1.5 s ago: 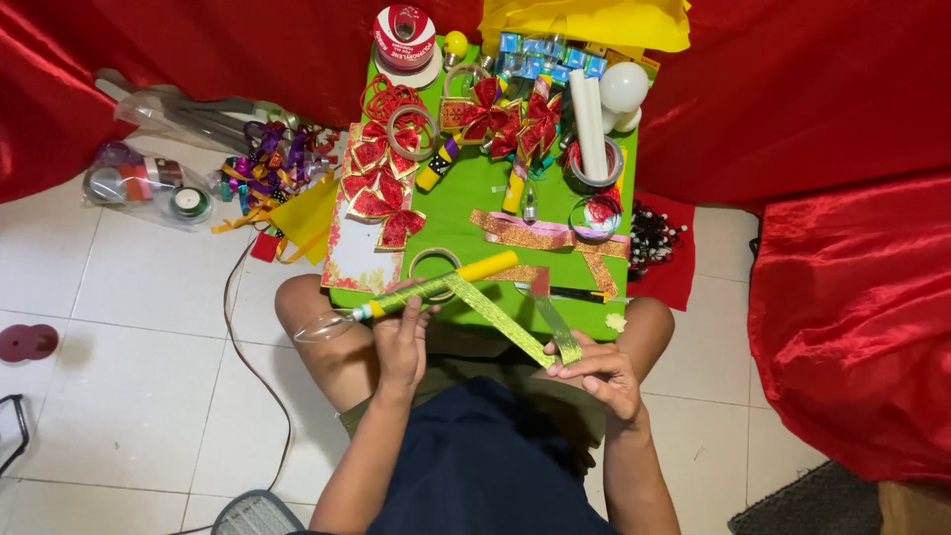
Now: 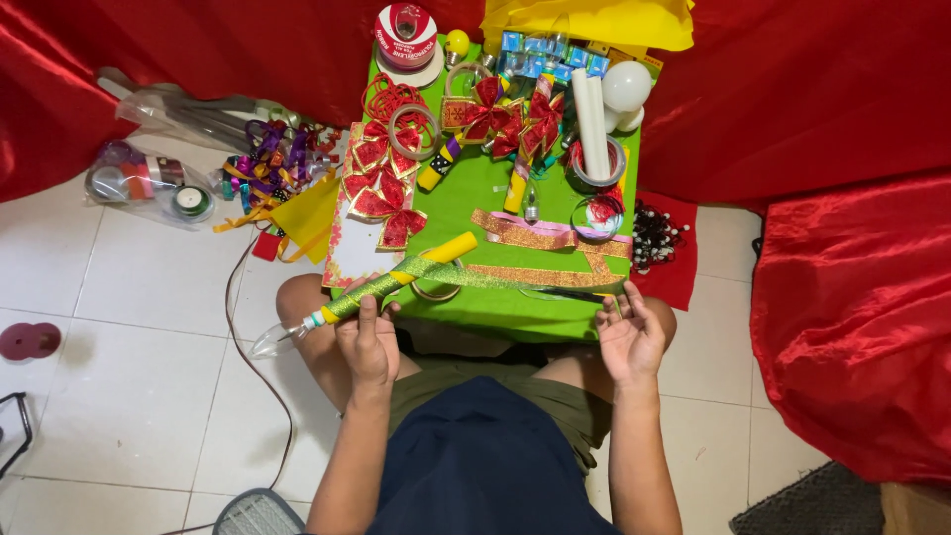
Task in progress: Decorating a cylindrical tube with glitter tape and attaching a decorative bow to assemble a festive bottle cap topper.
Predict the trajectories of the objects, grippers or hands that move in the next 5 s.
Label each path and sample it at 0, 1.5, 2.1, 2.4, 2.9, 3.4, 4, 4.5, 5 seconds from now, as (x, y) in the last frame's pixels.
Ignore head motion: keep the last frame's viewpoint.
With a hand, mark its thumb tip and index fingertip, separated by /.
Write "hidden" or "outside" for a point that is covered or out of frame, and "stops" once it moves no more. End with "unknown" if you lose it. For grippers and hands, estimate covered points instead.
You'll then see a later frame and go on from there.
yellow tube with clear bulb tip: (374, 290) (462, 332) (466, 334) (466, 335) (477, 344) (475, 341) (466, 329) (454, 323) (406, 307)
green glitter ribbon: (458, 276) (490, 329) (491, 330) (491, 332) (503, 344) (506, 349) (498, 335) (501, 329) (492, 304)
left hand: (368, 296)/(362, 279) (464, 335)/(465, 317) (470, 339)/(470, 319) (471, 340)/(472, 320) (478, 350)/(481, 328) (482, 348)/(484, 328) (469, 332)/(470, 315) (455, 326)/(456, 310) (413, 313)/(406, 292)
right hand: (637, 306)/(627, 284) (512, 361)/(518, 361) (523, 349)/(519, 341) (518, 355)/(519, 339) (555, 350)/(531, 320) (592, 349)/(555, 317) (588, 360)/(553, 346) (590, 365)/(561, 352) (602, 364)/(572, 365)

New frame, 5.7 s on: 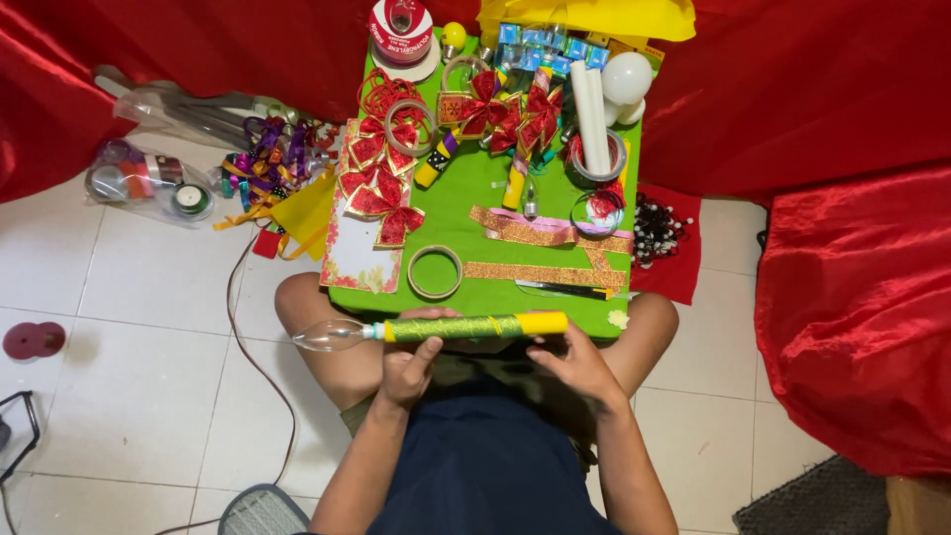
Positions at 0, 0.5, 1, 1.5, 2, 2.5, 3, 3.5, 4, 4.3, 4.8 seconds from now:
yellow tube with clear bulb tip: (434, 328) (456, 337) (455, 337) (454, 336) (455, 328) stops
green glitter ribbon: (461, 327) (480, 334) (479, 334) (480, 333) (479, 327) stops
left hand: (434, 335)/(434, 316) (464, 349)/(463, 327) (464, 346)/(462, 328) (463, 342)/(460, 327) (463, 331)/(459, 316) (462, 323)/(461, 308) (467, 329)/(463, 310) (469, 324)/(461, 314) (464, 321)/(459, 311) (462, 317)/(457, 308) (463, 319)/(457, 316)
right hand: (530, 356)/(531, 325) (536, 349)/(538, 324) (533, 353)/(541, 326) (532, 357)/(537, 328) (529, 346)/(543, 305) (529, 339)/(546, 301) stops

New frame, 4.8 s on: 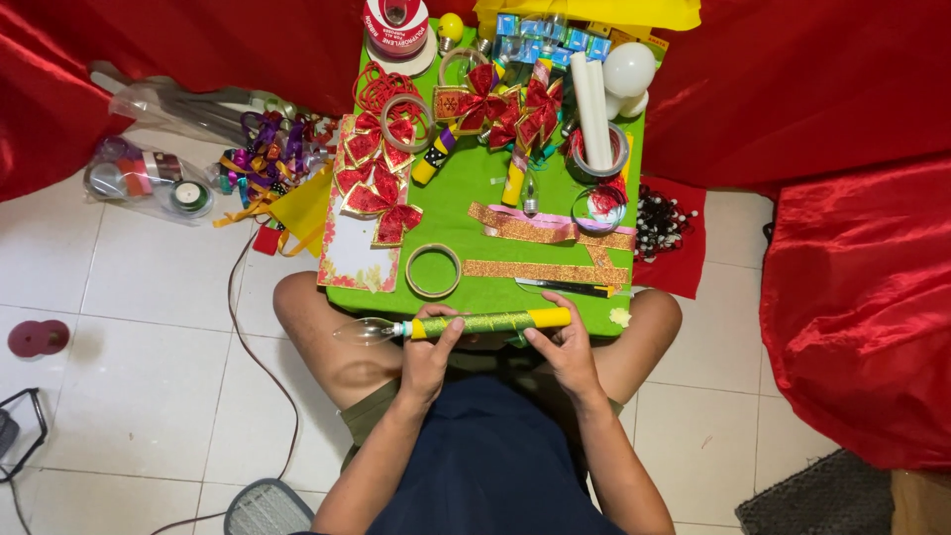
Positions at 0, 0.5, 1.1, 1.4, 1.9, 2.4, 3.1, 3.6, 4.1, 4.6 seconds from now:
left hand: (462, 320)/(456, 317) (458, 317)/(457, 315) (474, 329)/(473, 308) (465, 324)/(467, 311) (459, 321)/(460, 305) (463, 325)/(463, 307) (462, 324)/(461, 304) (452, 314)/(457, 304) stops

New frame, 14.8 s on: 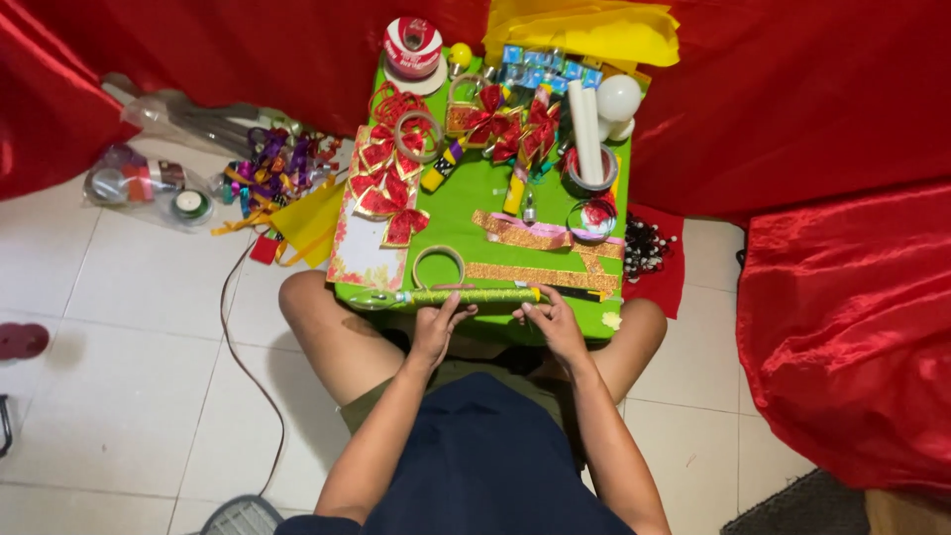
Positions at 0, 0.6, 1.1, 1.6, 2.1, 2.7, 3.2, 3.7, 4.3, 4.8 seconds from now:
yellow tube with clear bulb tip: (444, 297) (449, 299) (429, 320) (416, 333) (399, 334) (398, 337) (401, 341) (401, 347) (407, 346) (407, 343)
green glitter ribbon: (471, 296) (476, 299) (459, 322) (449, 334) (439, 330) (435, 335) (434, 343) (437, 350) stops
left hand: (458, 299)/(462, 294) (461, 309)/(464, 300) (487, 337)/(481, 310) (479, 336)/(472, 325) (465, 330)/(457, 322) (461, 337)/(455, 328) (468, 349)/(459, 341) (474, 358)/(465, 349) stops
right hand: (523, 307)/(529, 283) (528, 308)/(533, 288) (521, 336)/(527, 314) (513, 351)/(518, 326) (516, 352)/(513, 352) (504, 353)/(503, 354) (511, 359)/(504, 356) (511, 365)/(507, 345) (532, 355)/(521, 336) (550, 345)/(521, 340)

